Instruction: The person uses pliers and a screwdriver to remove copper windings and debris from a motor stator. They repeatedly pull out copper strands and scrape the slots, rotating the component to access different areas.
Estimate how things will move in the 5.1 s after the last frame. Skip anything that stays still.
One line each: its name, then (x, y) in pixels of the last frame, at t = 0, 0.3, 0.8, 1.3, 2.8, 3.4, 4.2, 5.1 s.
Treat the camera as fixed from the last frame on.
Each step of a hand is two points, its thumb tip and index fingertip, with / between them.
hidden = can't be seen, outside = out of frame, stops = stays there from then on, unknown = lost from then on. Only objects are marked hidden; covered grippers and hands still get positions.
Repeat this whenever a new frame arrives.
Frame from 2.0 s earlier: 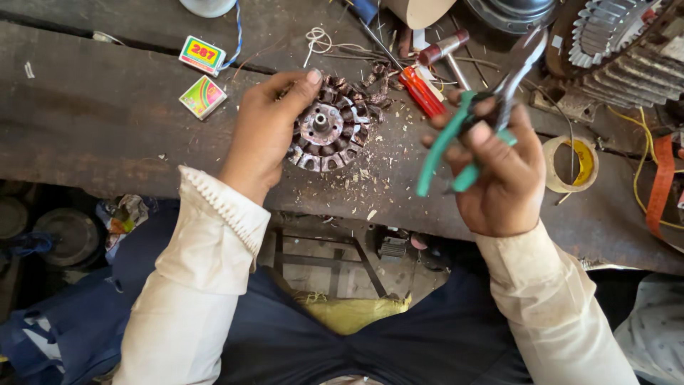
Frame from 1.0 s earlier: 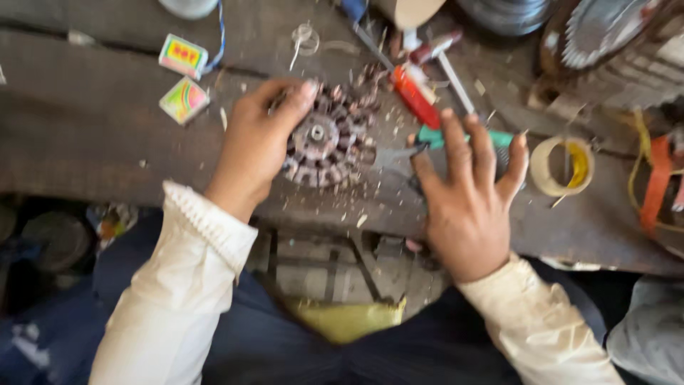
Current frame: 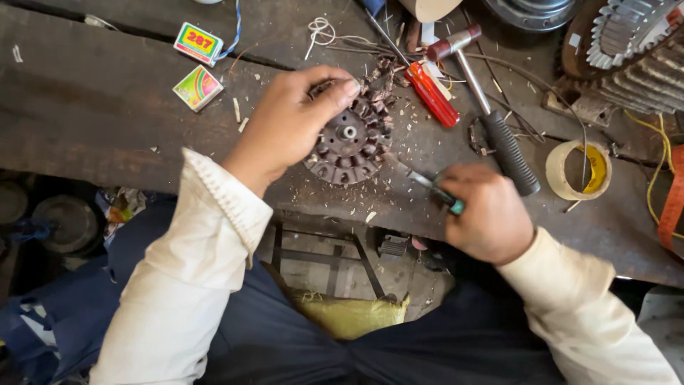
motor stator with shaft: (346, 135) (325, 126) (331, 133) (311, 117) (310, 120) (310, 123) (323, 133) (333, 118)
green-handled cutting pliers: (430, 185) (420, 173) (421, 180) (448, 122) (449, 118) (426, 181) (430, 131) (424, 138)
left hand: (353, 91)/(347, 83) (323, 81)/(330, 86) (336, 85)/(342, 86) (312, 67)/(313, 75) (318, 73)/(307, 76) (317, 75)/(305, 78) (333, 84)/(317, 84) (365, 73)/(342, 74)
right hand: (453, 212)/(437, 199) (442, 194)/(415, 174) (435, 209)/(413, 199) (474, 156)/(464, 124) (476, 145)/(473, 122) (460, 200)/(443, 178) (455, 166)/(436, 131) (447, 180)/(423, 137)

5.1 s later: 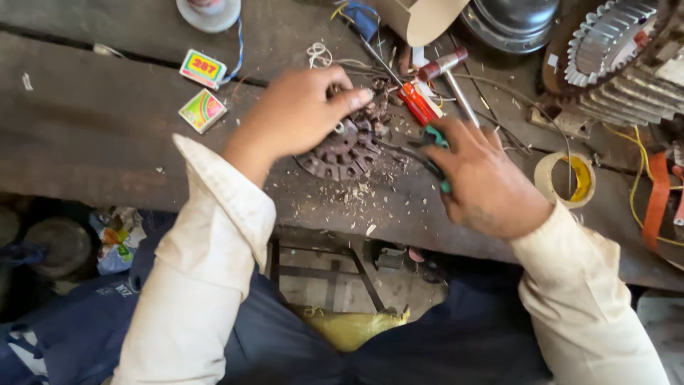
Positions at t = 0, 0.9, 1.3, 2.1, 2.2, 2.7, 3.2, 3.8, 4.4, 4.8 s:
motor stator with shaft: (338, 135) (324, 124) (327, 131) (343, 150) (342, 153) (342, 151) (346, 158) (347, 166) (357, 149) (355, 155)
green-handled cutting pliers: (422, 152) (433, 142) (435, 139) (428, 166) (432, 172) (437, 150) (437, 154) (435, 170) (437, 159) (436, 161)
left hand: (367, 94)/(345, 95) (359, 94)/(348, 88) (365, 103)/(352, 95) (380, 123)/(364, 112) (382, 125)/(366, 113) (374, 92)/(357, 106) (383, 102)/(356, 119) (390, 112)/(364, 124) (396, 92)/(352, 105) (402, 101)/(360, 107)
right hand: (446, 190)/(422, 150) (450, 173)/(435, 143) (444, 151)/(442, 134) (456, 204)/(428, 168) (461, 205)/(422, 170) (472, 186)/(444, 151) (470, 184)/(447, 151) (465, 197)/(456, 183) (455, 201)/(445, 170) (487, 193)/(465, 170)

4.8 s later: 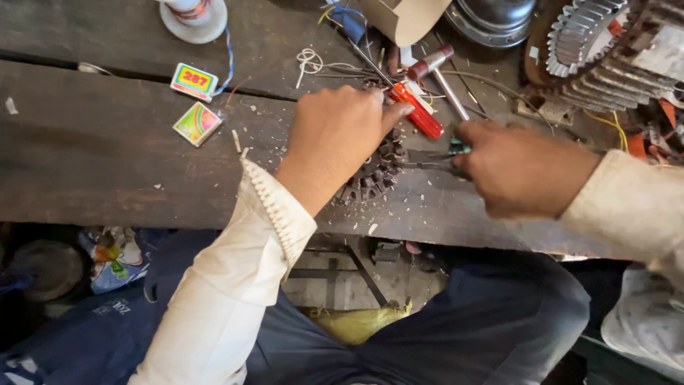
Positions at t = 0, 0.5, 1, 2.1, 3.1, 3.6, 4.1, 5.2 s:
motor stator with shaft: (363, 160) (368, 126) (348, 169) (339, 151) (351, 156) (357, 158) (322, 148) (283, 201)
green-handled cutting pliers: (440, 160) (442, 125) (441, 177) (444, 156) (430, 223) (418, 211) (405, 216) (355, 239)
left hand: (408, 106)/(365, 113) (418, 92)/(379, 85) (397, 109)/(345, 134) (380, 86)/(337, 113) (413, 143)/(377, 157) (375, 129)/(352, 132) (328, 94)/(315, 116) (308, 166)/(275, 176)
right hand: (493, 189)/(468, 168) (453, 136)/(457, 132) (470, 203)/(449, 177) (456, 169)/(437, 143) (457, 244)/(426, 225) (442, 241)/(429, 213) (435, 247)/(412, 218) (399, 265)/(371, 238)

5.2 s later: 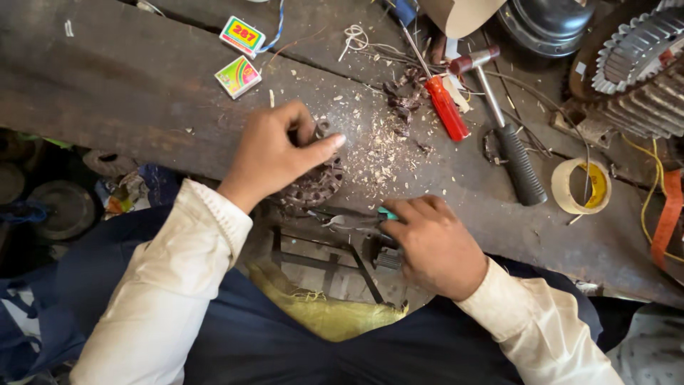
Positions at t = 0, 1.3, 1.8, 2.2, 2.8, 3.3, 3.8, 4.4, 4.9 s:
motor stator with shaft: (307, 169) (310, 135) (330, 151) (323, 139) (295, 102) (324, 110) (375, 132) (420, 152) (422, 152)
green-handled cutting pliers: (369, 221) (408, 185) (420, 183) (419, 186) (402, 213) (367, 256) (383, 252) (419, 269) (416, 262)
left hand: (338, 137)/(303, 143) (296, 83)/(314, 86) (338, 119)/(339, 111) (320, 105)/(331, 102) (261, 82)/(287, 33) (292, 95)/(302, 40) (334, 128)/(343, 73) (384, 136)/(408, 103) (391, 124)/(431, 98)
right hand: (409, 254)/(385, 223) (417, 212)/(412, 182) (414, 211)/(409, 184) (410, 212)/(400, 188) (387, 250)/(370, 220) (377, 296)/(341, 277) (416, 289)/(357, 282) (453, 300)/(430, 316) (420, 288)/(421, 289)

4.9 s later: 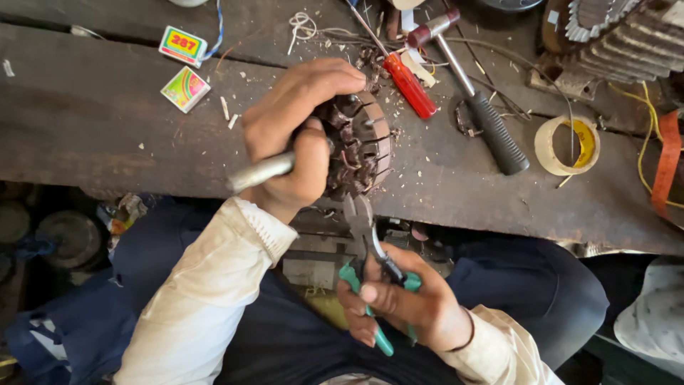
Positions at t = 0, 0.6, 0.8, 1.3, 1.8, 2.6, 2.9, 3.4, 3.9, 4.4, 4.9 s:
motor stator with shaft: (349, 148) (362, 160) (362, 169) (369, 149) (336, 140) (274, 63) (292, 66) (317, 87) (316, 85) (308, 77) (314, 64)
green-handled cutting pliers: (372, 262) (374, 276) (383, 283) (391, 265) (384, 259) (402, 141) (399, 129) (386, 166) (386, 159) (374, 130) (379, 124)
left hand: (311, 122)/(347, 87) (330, 139)/(350, 105) (322, 145)/(340, 110) (336, 128)/(365, 91) (295, 119)/(320, 77) (238, 35)/outside (265, 44)/outside (297, 83)/(303, 29) (288, 91)/(290, 40) (278, 68)/(282, 2) (283, 60)/(290, 10)
right hand: (375, 290)/(381, 290) (425, 296)/(368, 319) (434, 291)/(408, 337) (406, 277)/(390, 303) (419, 259)/(401, 294) (407, 174)/(396, 137) (412, 161)/(401, 124) (373, 206)/(362, 172) (388, 184)/(384, 173) (388, 171)/(393, 158) (394, 161)/(397, 149)

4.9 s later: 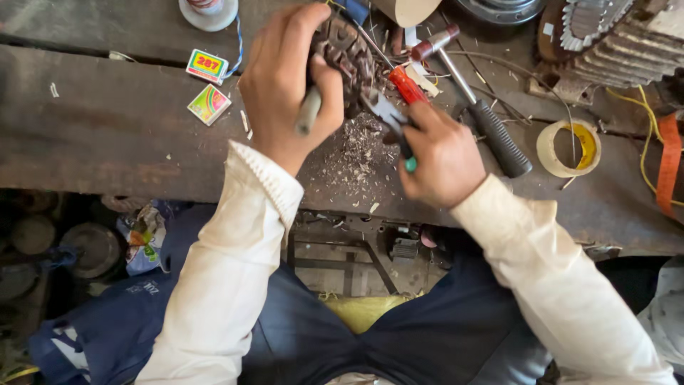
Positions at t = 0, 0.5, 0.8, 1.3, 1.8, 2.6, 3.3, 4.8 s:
motor stator with shaft: (338, 66) (343, 121) (345, 135) (343, 113) (346, 107) (344, 103) (338, 84) (315, 138)
green-handled cutting pliers: (393, 123) (383, 210) (387, 227) (385, 187) (395, 185) (383, 160) (386, 152) (416, 172)
left hand: (311, 64)/(318, 21) (326, 107)/(344, 77) (327, 113)/(356, 90) (325, 99)/(351, 69) (325, 99)/(350, 74) (336, 87)/(348, 71) (312, 67)/(330, 32) (266, 154)/(290, 119)
right hand: (407, 156)/(410, 145) (391, 266)/(388, 261) (391, 287)/(395, 272) (383, 213)/(356, 197) (384, 219)/(369, 216) (388, 190)/(377, 185) (409, 196)/(374, 161) (410, 106)/(420, 88)

